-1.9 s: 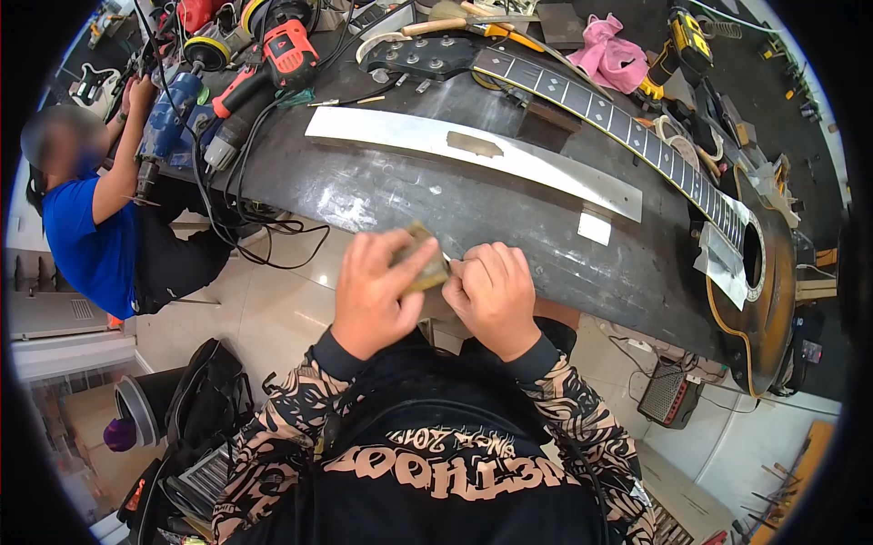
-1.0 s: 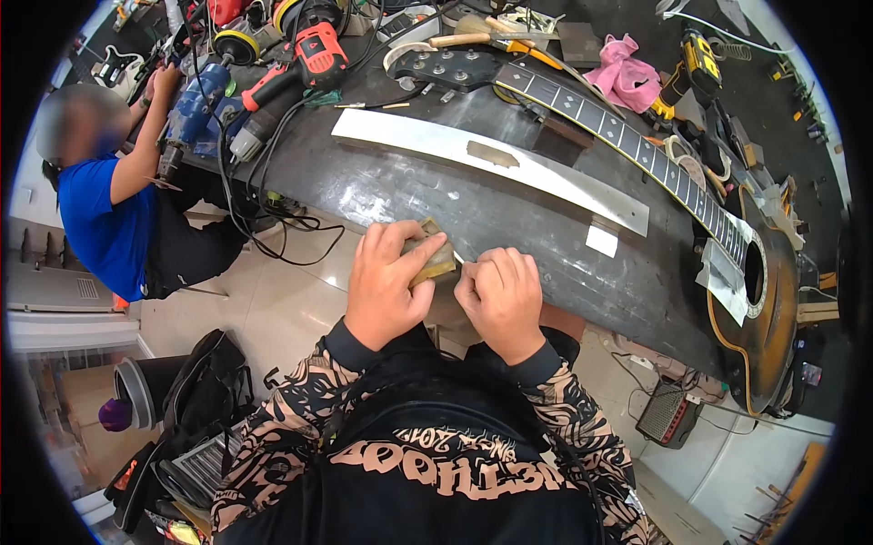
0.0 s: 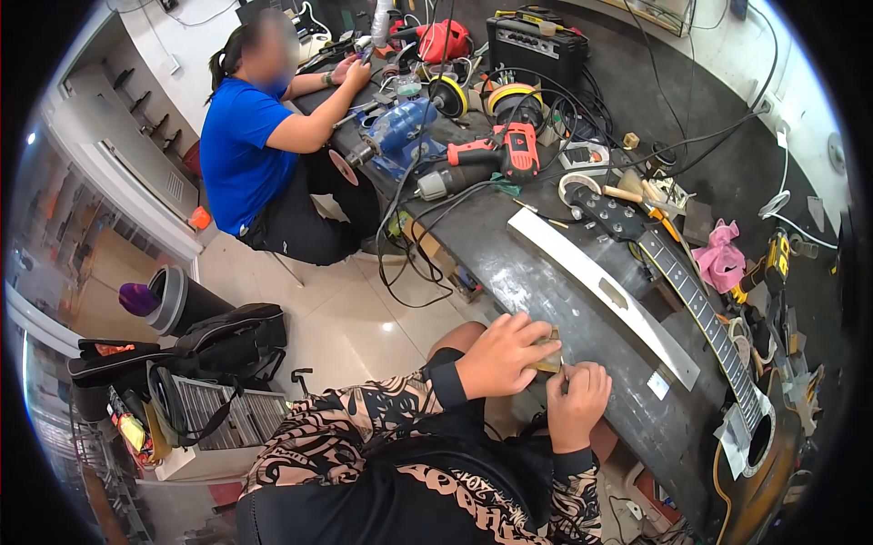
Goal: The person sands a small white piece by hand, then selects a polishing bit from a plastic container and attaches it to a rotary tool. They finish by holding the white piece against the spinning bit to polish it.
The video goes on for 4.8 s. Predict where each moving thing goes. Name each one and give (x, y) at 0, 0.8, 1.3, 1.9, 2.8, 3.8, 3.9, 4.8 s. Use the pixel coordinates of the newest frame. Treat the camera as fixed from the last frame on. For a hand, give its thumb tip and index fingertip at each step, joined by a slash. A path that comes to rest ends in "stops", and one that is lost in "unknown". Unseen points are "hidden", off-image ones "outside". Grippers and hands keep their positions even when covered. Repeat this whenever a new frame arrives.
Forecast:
olive-brown sanding block: (546, 349) (545, 354) (546, 353) (548, 354) (544, 339) (545, 347) (547, 348) (551, 369)
left hand: (528, 365)/(561, 343) (529, 366)/(556, 340) (524, 366)/(561, 345) (527, 370)/(564, 349) (525, 354)/(560, 334) (528, 360)/(559, 339) (529, 361)/(559, 340) (529, 380)/(567, 362)

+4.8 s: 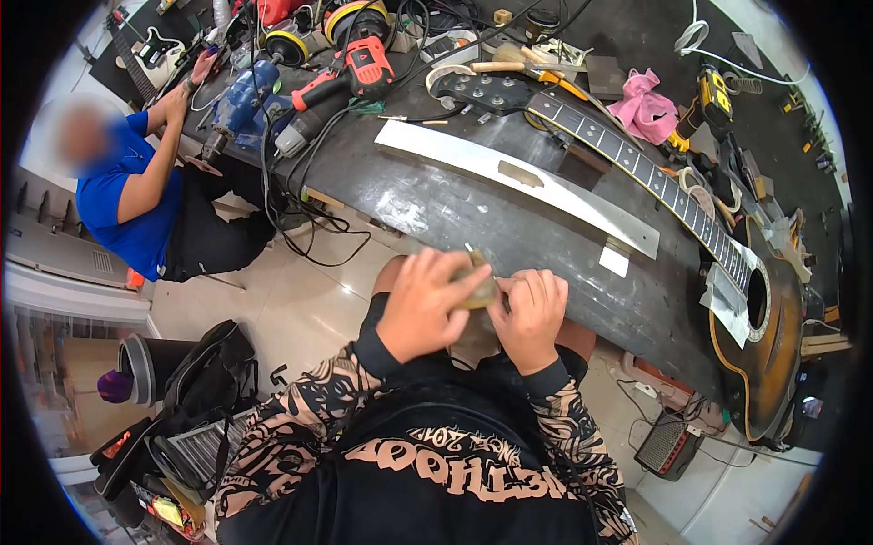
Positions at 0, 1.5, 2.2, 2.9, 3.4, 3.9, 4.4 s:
olive-brown sanding block: (473, 282) (456, 260) (467, 274) (467, 272) (468, 276) (469, 274) (447, 247)
left hand: (455, 302)/(488, 268) (448, 290)/(478, 251) (458, 300)/(490, 264) (454, 295)/(483, 255) (454, 302)/(489, 264) (453, 297)/(491, 266) (434, 268)/(461, 231)

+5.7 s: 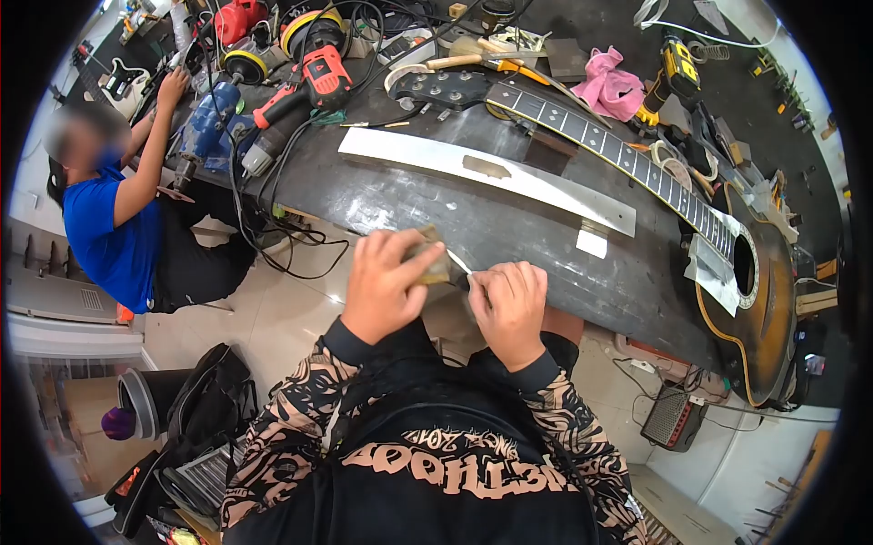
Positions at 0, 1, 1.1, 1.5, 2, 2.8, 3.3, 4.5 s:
olive-brown sanding block: (427, 258) (435, 269) (418, 255) (434, 269) (421, 256) (448, 279) stops
left hand: (414, 281)/(444, 248) (418, 287)/(446, 253) (413, 284)/(440, 249) (422, 291)/(446, 255) (415, 283)/(439, 246) (426, 294)/(456, 261) stops

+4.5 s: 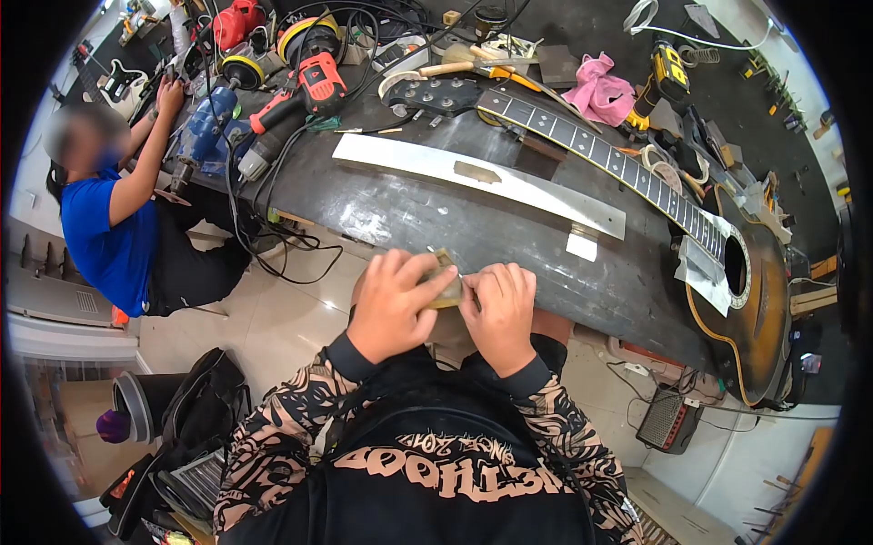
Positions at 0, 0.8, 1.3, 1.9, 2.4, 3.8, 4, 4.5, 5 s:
olive-brown sanding block: (438, 281) (426, 361) (472, 376) (416, 344) (415, 331) (450, 282) stops
small thin white piece (guitar saddle): (460, 275) (460, 329) (502, 333) (519, 345) (512, 351) (477, 292) (469, 284) stops
left hand: (418, 298)/(447, 266) (399, 379)/(436, 360) (443, 388)/(479, 360) (393, 367)/(427, 339) (393, 353)/(424, 321) (433, 302)/(455, 270) (430, 296)/(453, 266) (434, 299)/(458, 271) (432, 292)/(451, 263)
right hand: (466, 283)/(472, 285) (483, 327)/(488, 318) (488, 342)/(490, 332) (527, 347)/(499, 343) (525, 361)/(485, 354) (468, 294)/(474, 289) stops

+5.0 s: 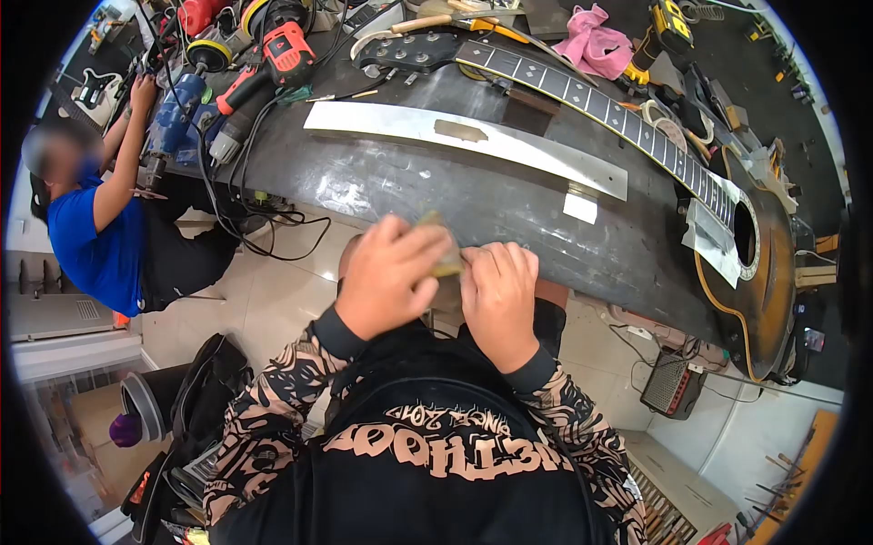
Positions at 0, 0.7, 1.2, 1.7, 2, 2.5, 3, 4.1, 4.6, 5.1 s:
olive-brown sanding block: (435, 245) (429, 240) (419, 236) (431, 244) (424, 241) (432, 246) (424, 241) (400, 217) (419, 236) (435, 253)
left hand: (417, 265)/(436, 232) (415, 266)/(436, 233) (406, 258)/(428, 225) (418, 266)/(437, 235) (413, 267)/(436, 235) (415, 265)/(434, 232) (408, 261)/(426, 224) (398, 245)/(417, 211) (414, 269)/(442, 236) (418, 274)/(444, 242)

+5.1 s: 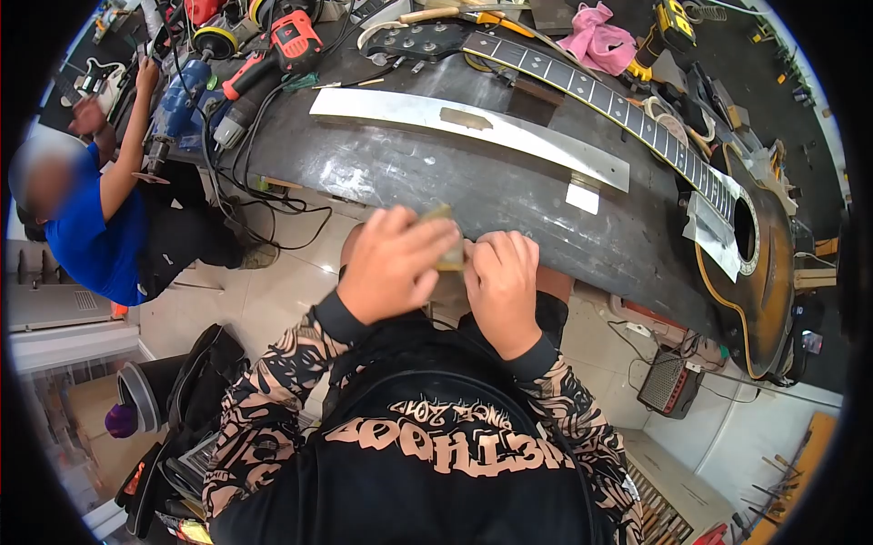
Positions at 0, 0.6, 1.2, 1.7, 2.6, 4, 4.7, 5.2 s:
olive-brown sanding block: (438, 238) (401, 200) (399, 194) (427, 225) (374, 107) (324, 151) (384, 177) (432, 194)
small thin white piece (guitar saddle): (467, 241) (451, 229) (452, 229) (458, 237) (520, 156) (501, 169) (523, 226) (544, 245)
long flat metal bar: (475, 121) (475, 121) (475, 121) (475, 121) (476, 122) (438, 190) (454, 191) (467, 196)
left hand: (421, 259)/(448, 227) (399, 232)/(422, 197) (396, 224)/(417, 189) (412, 249)/(442, 215) (382, 99)/(387, 60) (334, 169)/(328, 135) (390, 217)/(400, 152) (441, 233)/(457, 179)
right hand: (464, 252)/(472, 256) (463, 251)/(472, 256) (464, 253)/(470, 252) (465, 251)/(472, 253) (533, 172)/(542, 168) (514, 185)/(525, 183) (536, 248)/(533, 227) (557, 272)/(562, 256)

